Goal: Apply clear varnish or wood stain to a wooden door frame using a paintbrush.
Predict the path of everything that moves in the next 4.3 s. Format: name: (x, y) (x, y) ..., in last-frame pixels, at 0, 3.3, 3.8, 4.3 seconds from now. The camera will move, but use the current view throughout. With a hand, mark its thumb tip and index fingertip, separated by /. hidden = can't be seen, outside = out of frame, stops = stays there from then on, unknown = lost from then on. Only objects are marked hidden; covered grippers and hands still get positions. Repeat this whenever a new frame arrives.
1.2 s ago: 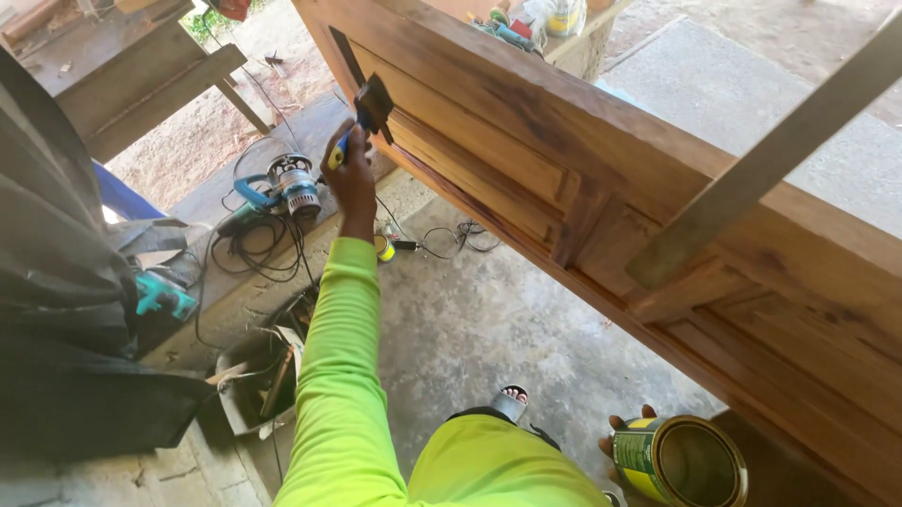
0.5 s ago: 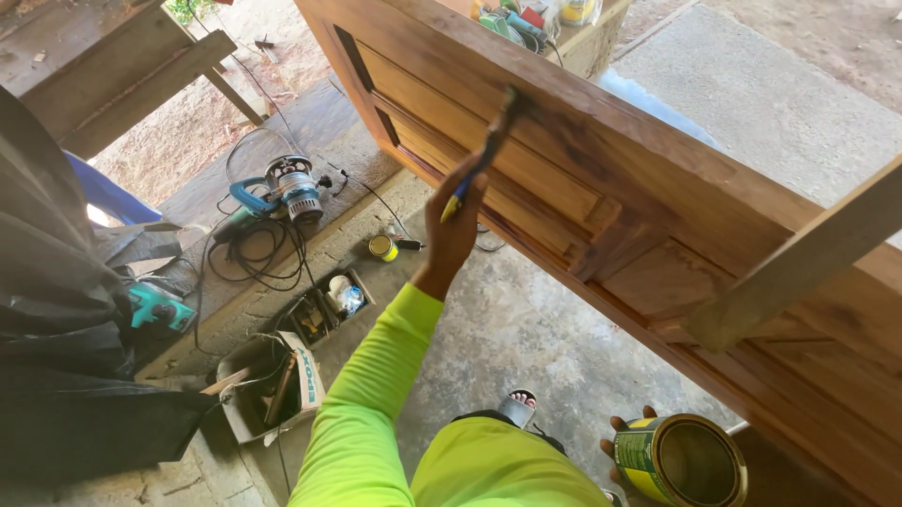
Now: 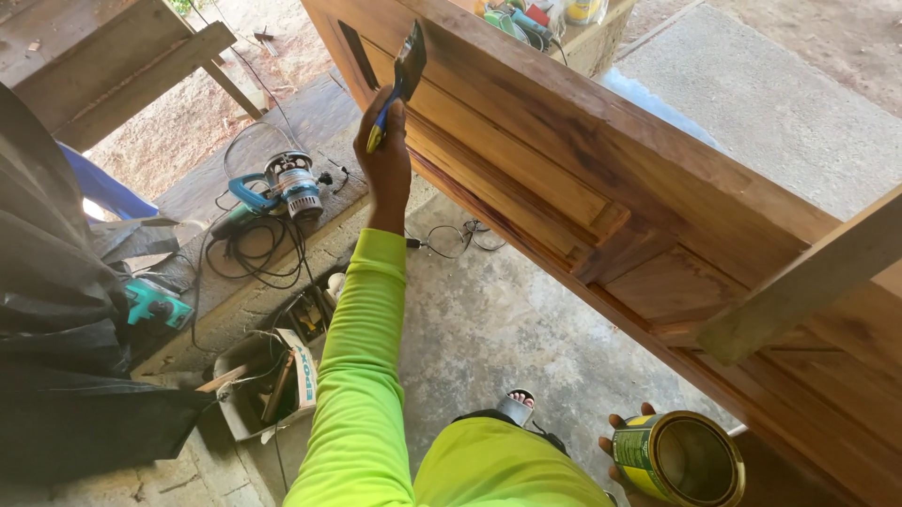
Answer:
paintbrush with blue and yellow handle: (396, 93) (704, 359) (837, 437) outside
open green and yellow varnish can: (682, 459) hidden hidden outside
left hand: (399, 107)/(391, 90) (724, 360)/(719, 328) (829, 460)/(820, 430) outside/(829, 504)

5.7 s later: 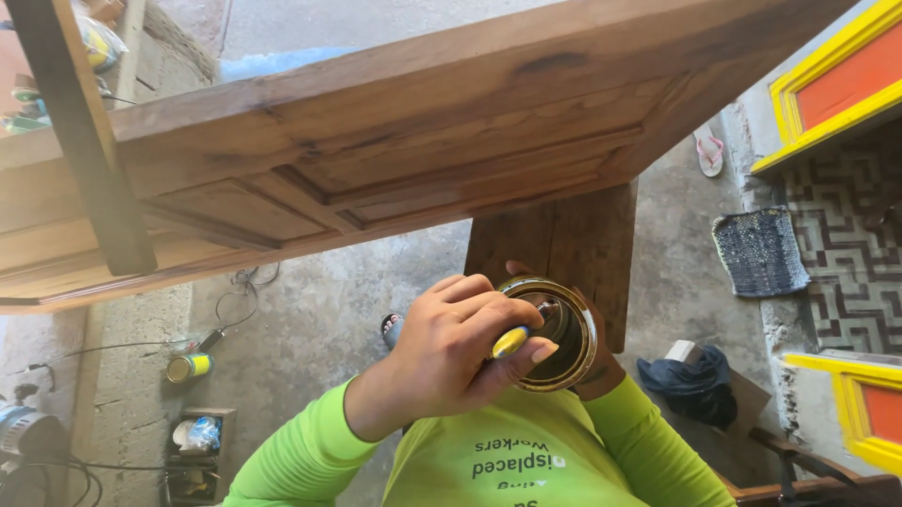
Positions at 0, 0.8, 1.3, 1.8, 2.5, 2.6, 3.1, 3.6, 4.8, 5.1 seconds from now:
paintbrush with blue and yellow handle: (513, 341) (559, 352) (557, 348) (554, 345) (507, 324) (486, 315) (463, 307) (428, 300) (347, 269) (377, 255)
open green and yellow varnish can: (547, 335) (557, 353) (552, 351) (550, 349) (544, 326) (541, 321) (540, 314) (523, 305) (446, 252) (468, 232)
left hand: (547, 351)/(531, 323) (579, 367)/(563, 339) (576, 363)/(556, 338) (575, 360)/(555, 336) (525, 349)/(513, 323) (504, 334)/(494, 311) (443, 311)/(448, 293) (366, 286)/(389, 281) (305, 280)/(315, 269) (339, 267)/(348, 256)
right hand: (563, 284)/(513, 269) (538, 306)/(514, 296) (567, 298)/(521, 298) (570, 297)/(524, 300) (567, 280)/(513, 271) (555, 282)/(515, 268) (579, 265)/(510, 260) (559, 271)/(502, 265) (475, 237)/(423, 235) (499, 211)/(443, 217)

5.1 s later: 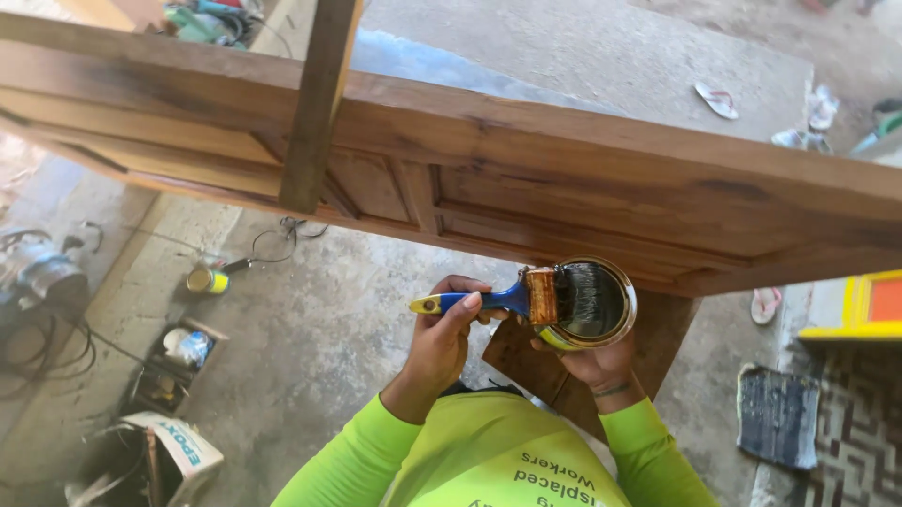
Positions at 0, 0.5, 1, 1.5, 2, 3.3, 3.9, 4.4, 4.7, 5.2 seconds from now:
paintbrush with blue and yellow handle: (510, 299) (467, 216) (404, 195) (439, 194) (539, 206) (517, 221) (422, 209) (456, 216) (507, 209) (525, 216)
open green and yellow varnish can: (585, 304) (608, 313) (548, 311) (617, 341) (658, 344) (670, 346) stops
left hand: (471, 296)/(479, 287) (451, 251)/(442, 235) (400, 233)/(388, 216) (459, 231)/(439, 212) (538, 243)/(526, 220) (520, 254)/(513, 236) (443, 237)/(424, 222) (473, 246)/(456, 228) (530, 236)/(513, 218) (528, 247)/(525, 232)
right hand: (626, 298)/(565, 279) (650, 301)/(577, 287) (586, 307)/(523, 288) (660, 334)/(589, 310) (703, 337)/(627, 319) (710, 333)/(632, 316) (710, 336)/(630, 319) (710, 340)/(633, 321) (707, 337)/(631, 321) (714, 344)/(638, 327)

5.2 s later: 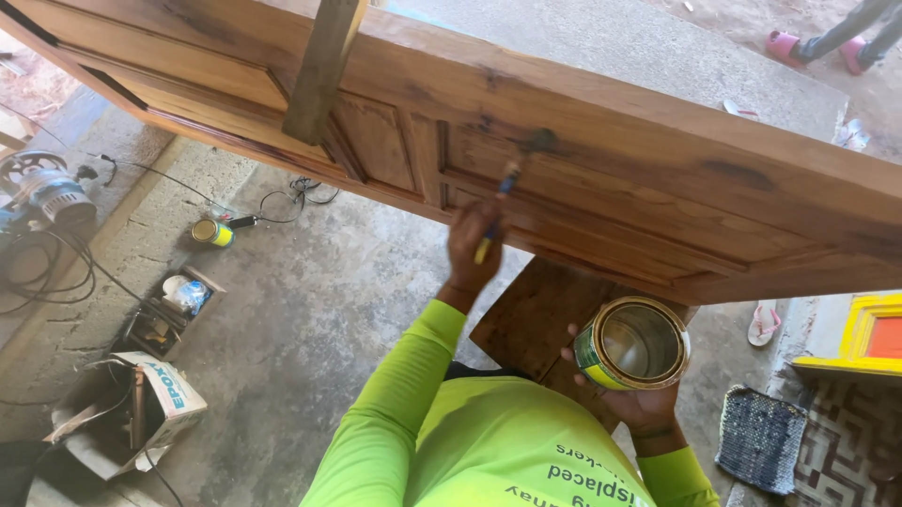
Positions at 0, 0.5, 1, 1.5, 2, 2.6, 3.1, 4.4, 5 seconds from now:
paintbrush with blue and yellow handle: (506, 186) (517, 179) (569, 177) (427, 129) (523, 164) (387, 99) (579, 168) (544, 164) (701, 216)
open green and yellow varnish can: (633, 344) (643, 351) (636, 350) (645, 356) (644, 353) (642, 351) (638, 352) (669, 371) (723, 391)
left hand: (506, 217)/(504, 201) (532, 211)/(518, 189) (563, 218)/(560, 191) (435, 160)/(420, 139) (519, 199)/(512, 172) (401, 122)/(390, 104) (588, 208)/(592, 176) (543, 201)/(538, 180) (683, 261)/(698, 235)
right hand: (675, 339)/(604, 315) (682, 343)/(614, 320) (678, 345)/(607, 320) (697, 357)/(616, 322) (688, 350)/(616, 324) (684, 347)/(614, 321) (678, 346)/(612, 322) (715, 364)/(646, 336) (764, 389)/(688, 356)

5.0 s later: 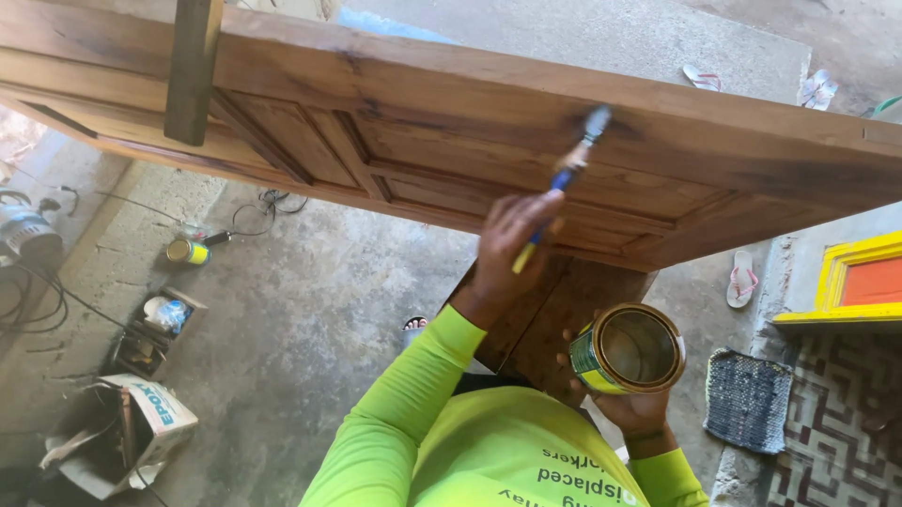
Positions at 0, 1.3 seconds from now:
paintbrush with blue and yellow handle: (564, 179) (437, 160)
open green and yellow varnish can: (629, 349) (664, 358)
left hand: (557, 225)/(559, 197) (451, 189)/(436, 173)
right hand: (665, 343)/(596, 319) (699, 346)/(626, 322)

